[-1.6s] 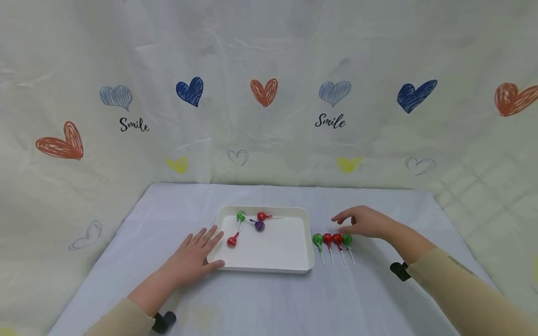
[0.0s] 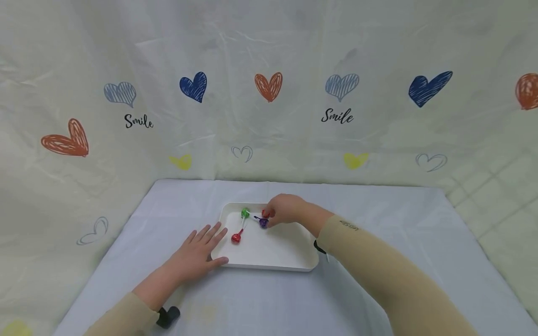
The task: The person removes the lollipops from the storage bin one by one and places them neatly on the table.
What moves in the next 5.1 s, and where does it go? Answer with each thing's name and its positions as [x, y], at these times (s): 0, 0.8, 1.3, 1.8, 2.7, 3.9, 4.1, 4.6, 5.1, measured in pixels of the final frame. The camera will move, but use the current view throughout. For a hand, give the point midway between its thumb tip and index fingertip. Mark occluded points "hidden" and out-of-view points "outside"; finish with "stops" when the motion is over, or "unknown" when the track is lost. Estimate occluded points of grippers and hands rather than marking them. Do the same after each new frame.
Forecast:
purple lollipop: [263, 223] [264, 221] [274, 231] [280, 230] [280, 229] [282, 225] [286, 221] [305, 217] [348, 226]
right hand: [272, 224] [271, 226] [281, 234] [283, 229] [286, 233] [287, 226] [290, 222] [312, 218] [354, 228]

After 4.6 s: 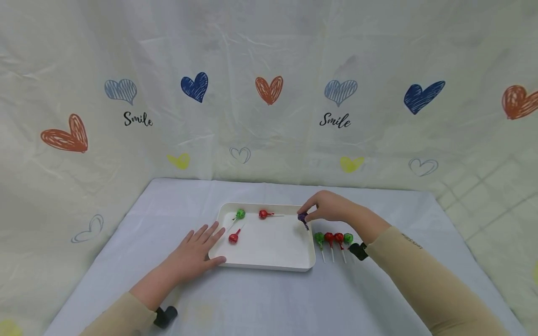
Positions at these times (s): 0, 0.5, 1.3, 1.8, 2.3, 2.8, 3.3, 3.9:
purple lollipop: [303, 218] [344, 227] [359, 240] [358, 240] [359, 240] [359, 240] hidden hidden
right hand: [309, 220] [350, 230] [366, 241] [365, 238] [359, 230] [337, 224] [305, 216] [280, 213]

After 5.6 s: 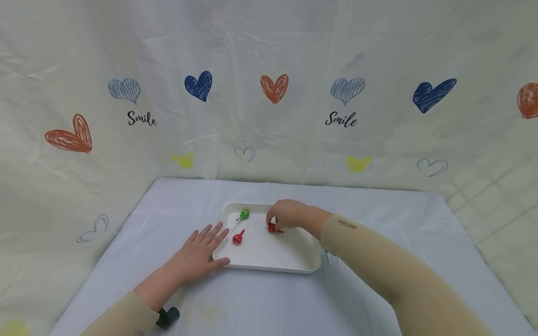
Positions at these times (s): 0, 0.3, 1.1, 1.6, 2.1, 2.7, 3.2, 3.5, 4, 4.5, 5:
red lollipop: [272, 228] [273, 228] [274, 228] [275, 229] [279, 221] [300, 214] [333, 220] [356, 227] [377, 236] [374, 243] [374, 242]
right hand: [279, 229] [278, 227] [278, 230] [280, 231] [284, 223] [306, 216] [339, 222] [362, 230] [383, 240] [380, 244] [379, 240]

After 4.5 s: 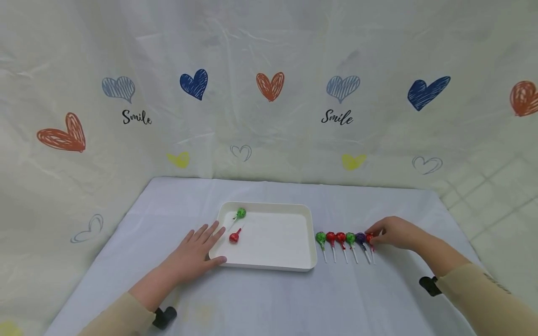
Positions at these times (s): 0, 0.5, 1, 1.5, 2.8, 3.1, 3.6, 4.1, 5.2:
red lollipop: [235, 237] [235, 237] [235, 237] [235, 237] [235, 237] [235, 237] [234, 238] [244, 236] [257, 234]
right hand: [376, 241] [375, 237] [370, 228] [346, 224] [266, 227] [251, 232] [240, 240] [249, 239] [262, 237]

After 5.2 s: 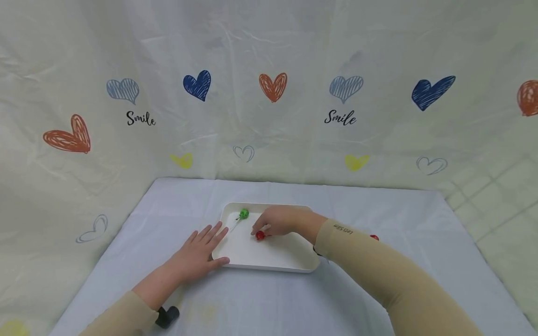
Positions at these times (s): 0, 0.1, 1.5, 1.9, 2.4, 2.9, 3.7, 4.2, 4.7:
red lollipop: [260, 235] [261, 235] [275, 229] [288, 219] [314, 219] [351, 226] [386, 240] stops
right hand: [265, 238] [264, 239] [280, 230] [294, 219] [321, 220] [358, 228] [393, 243] [389, 243] [388, 235]

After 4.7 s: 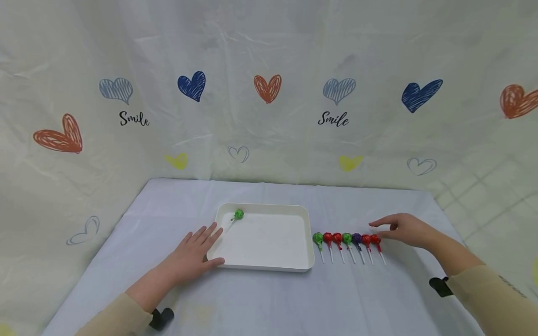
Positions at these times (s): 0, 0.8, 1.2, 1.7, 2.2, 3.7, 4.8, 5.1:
green lollipop: [238, 215] [238, 215] [238, 215] [238, 215] [238, 215] [242, 217] [257, 230] [254, 229]
right hand: [381, 233] [345, 219] [322, 215] [291, 210] [266, 211] [248, 220] [258, 225] [258, 228]

